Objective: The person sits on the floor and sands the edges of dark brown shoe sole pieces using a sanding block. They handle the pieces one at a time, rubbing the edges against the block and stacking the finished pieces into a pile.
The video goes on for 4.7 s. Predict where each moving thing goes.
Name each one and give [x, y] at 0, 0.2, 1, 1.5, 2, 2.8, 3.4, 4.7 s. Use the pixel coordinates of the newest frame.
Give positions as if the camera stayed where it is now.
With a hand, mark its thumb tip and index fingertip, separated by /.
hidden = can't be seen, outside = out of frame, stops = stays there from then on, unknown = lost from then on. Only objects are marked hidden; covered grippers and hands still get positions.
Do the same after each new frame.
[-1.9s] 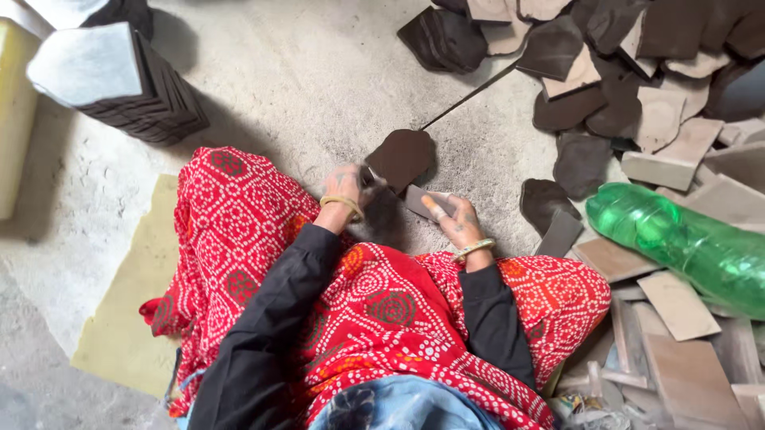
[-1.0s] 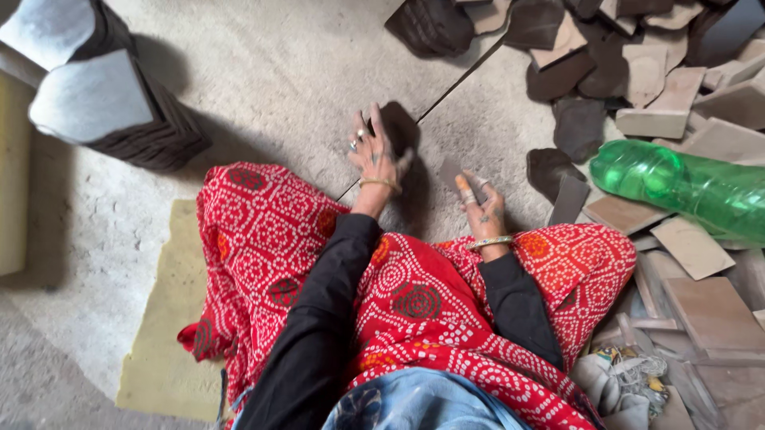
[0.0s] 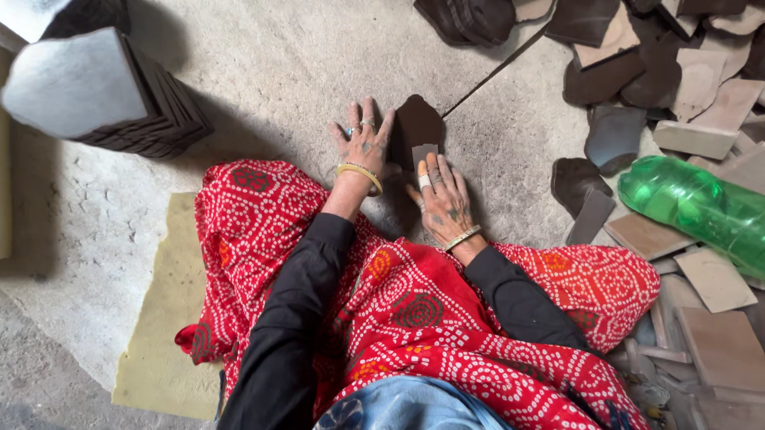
small flat gray-brown sanding block: [426, 161] [424, 121] [409, 107] [404, 135] [437, 124] [426, 110] [398, 136] [430, 151]
left hand: [395, 173]/[390, 107] [393, 177]/[390, 114] [349, 82]/[348, 73] [366, 107]/[364, 96] [400, 162]/[394, 137] [394, 166]/[381, 116] [351, 87]/[340, 68] [394, 176]/[386, 158]
right hand: [416, 190]/[425, 162] [414, 156]/[423, 126] [401, 148]/[406, 118] [419, 158]/[403, 122] [424, 163]/[436, 135] [419, 151]/[423, 122] [415, 166]/[393, 137] [430, 169]/[433, 137]

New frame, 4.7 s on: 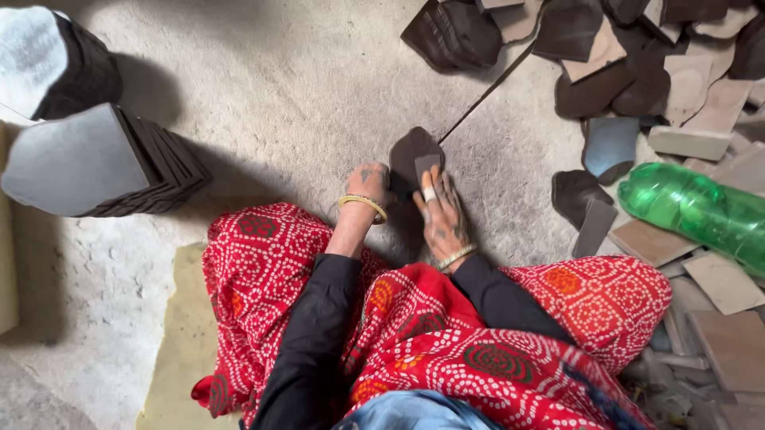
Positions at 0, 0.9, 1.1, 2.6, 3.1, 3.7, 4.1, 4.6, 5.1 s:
dark brown arch-shaped sole piece: [414, 159] [405, 158] [418, 153] [412, 156] [412, 164] [412, 164] [412, 164] [416, 164] [400, 146]
small flat gray-brown sanding block: [428, 171] [408, 135] [395, 165] [433, 130] [401, 168] [414, 126] [428, 160] [408, 202] [443, 200]
left hand: [394, 196]/[384, 179] [391, 203]/[376, 182] [390, 197]/[376, 179] [392, 199]/[386, 181] [356, 127]/[358, 125] [356, 117]/[358, 115] [367, 121]/[368, 119] [381, 167]/[404, 122] [384, 174]/[362, 131]
right hand: [429, 188]/[430, 158] [413, 170]/[405, 146] [413, 178]/[390, 153] [426, 179]/[432, 143] [405, 188]/[402, 161] [429, 176]/[417, 140] [428, 183]/[432, 154] [422, 232]/[403, 214] [451, 220]/[452, 198]

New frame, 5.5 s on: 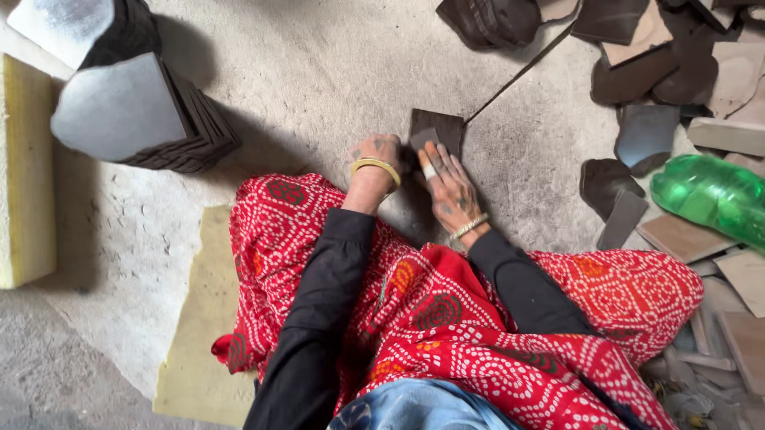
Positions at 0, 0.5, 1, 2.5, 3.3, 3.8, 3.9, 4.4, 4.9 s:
small flat gray-brown sanding block: [426, 145] [416, 108] [429, 126] [423, 110] [413, 128] [421, 119] [410, 131] [425, 121] [420, 128]
left hand: [401, 167]/[390, 150] [396, 164]/[393, 150] [411, 170]/[395, 145] [392, 141]/[383, 132] [384, 129]/[382, 108] [377, 121]/[378, 100] [382, 113]/[382, 97] [382, 119]/[385, 94] [378, 128]/[383, 101]
right hand: [436, 176]/[423, 145] [419, 147]/[416, 119] [442, 157]/[427, 131] [432, 158]/[422, 124] [440, 163]/[412, 128] [424, 151]/[419, 122] [427, 160]/[413, 131] [446, 161]/[426, 121] [440, 166]/[420, 130]

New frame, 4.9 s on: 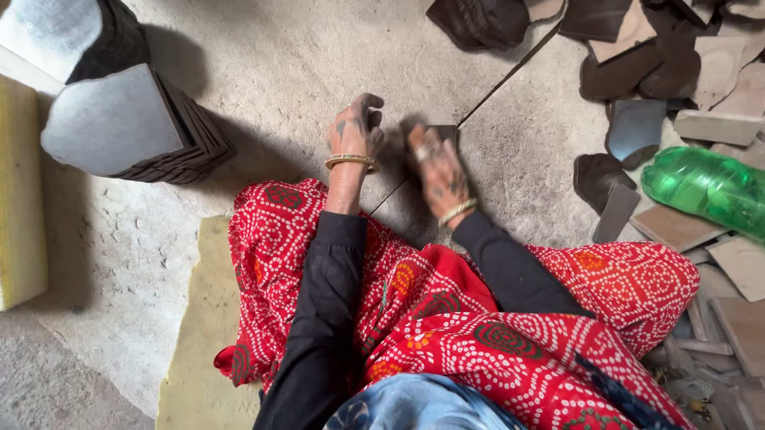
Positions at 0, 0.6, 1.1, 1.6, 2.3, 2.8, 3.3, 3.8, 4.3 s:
dark brown arch-shaped sole piece: [435, 150] [436, 146] [423, 139] [423, 139] [438, 155] [445, 133] stops
small flat gray-brown sanding block: [414, 130] [431, 175] [434, 115] [423, 122] [429, 179] [425, 150] [404, 148] [404, 139] [411, 156]
left hand: [372, 131]/[375, 105] [403, 165]/[419, 110] [390, 130]/[368, 98] [379, 100]/[358, 79] [410, 156]/[442, 107] [403, 161]/[405, 117] [328, 106]/[313, 77] [347, 107]/[339, 86] [354, 104]/[345, 84]
right hand: [435, 166]/[413, 132] [429, 199]/[429, 170] [440, 151]/[436, 135] [438, 154]/[415, 122] [437, 208]/[431, 180] [435, 183]/[426, 156] [416, 175]/[403, 148] [423, 180]/[407, 153] [424, 186]/[412, 160]

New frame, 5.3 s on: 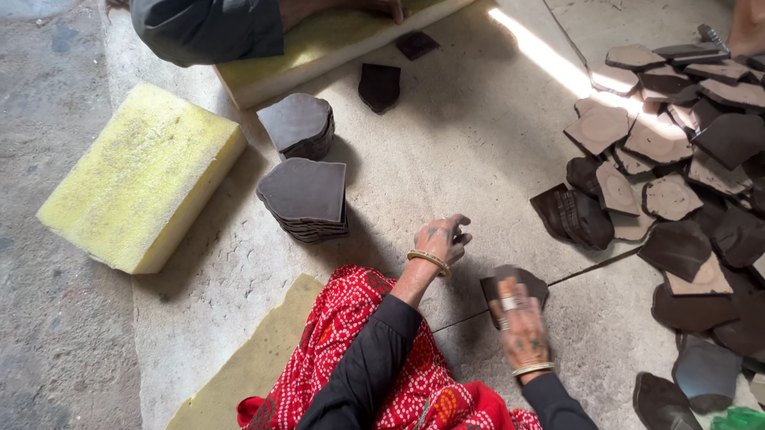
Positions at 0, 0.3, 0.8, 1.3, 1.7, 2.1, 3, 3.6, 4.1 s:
dark brown arch-shaped sole piece: [516, 293] [516, 293] [516, 293] [506, 300] [509, 307] [497, 308] [499, 311] [471, 292] [487, 299]
small flat gray-brown sanding block: [507, 281] [493, 283] [518, 277] [513, 298] [495, 297] [523, 283] [505, 319] [495, 282] [478, 309]
left hand: [469, 238]/[465, 224] [481, 240]/[475, 225] [469, 270]/[473, 259] [460, 309]/[464, 301] [453, 304]/[442, 301] [450, 299]/[446, 290] [462, 321]/[527, 287] [430, 311]/[437, 259] [446, 305]/[474, 251]
right hand: [511, 309]/[500, 286] [483, 314]/[494, 284] [480, 313]/[507, 291] [483, 312]/[518, 290] [465, 327]/[494, 296] [482, 317]/[516, 296] [481, 342]/[503, 321] [458, 316]/[488, 292] [458, 329]/[480, 299]

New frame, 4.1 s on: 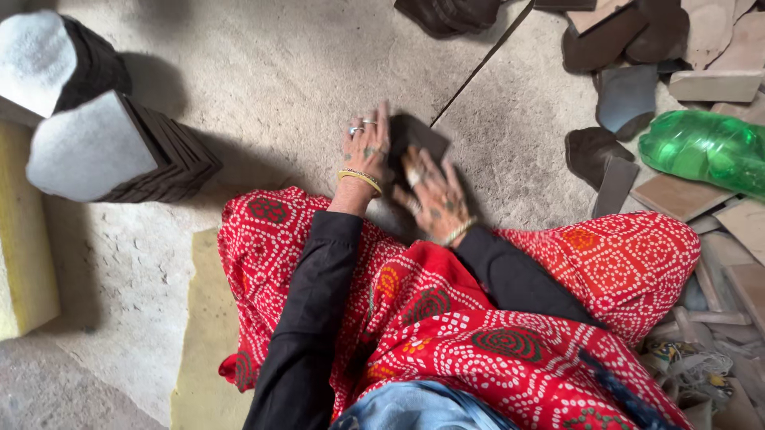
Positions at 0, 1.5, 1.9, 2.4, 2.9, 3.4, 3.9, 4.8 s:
dark brown arch-shaped sole piece: [415, 143] [417, 137] [422, 163] [418, 158] [419, 160] [413, 157] [425, 165] [427, 168]
small flat gray-brown sanding block: [409, 158] [441, 119] [451, 134] [425, 141] [412, 143] [447, 143] [416, 165] [459, 148]
left hand: [383, 169]/[380, 101] [406, 159]/[399, 117] [424, 172]/[406, 158] [410, 174]/[411, 148] [410, 181]/[409, 163] [415, 175]/[425, 145] [411, 185]/[414, 161] [429, 187]/[440, 155]
right hand: [399, 187]/[407, 147] [450, 146]/[451, 128] [467, 138]/[467, 124] [443, 174]/[438, 147] [449, 184]/[436, 169] [464, 171]/[459, 148] [439, 194]/[433, 172] [484, 180]/[467, 144]

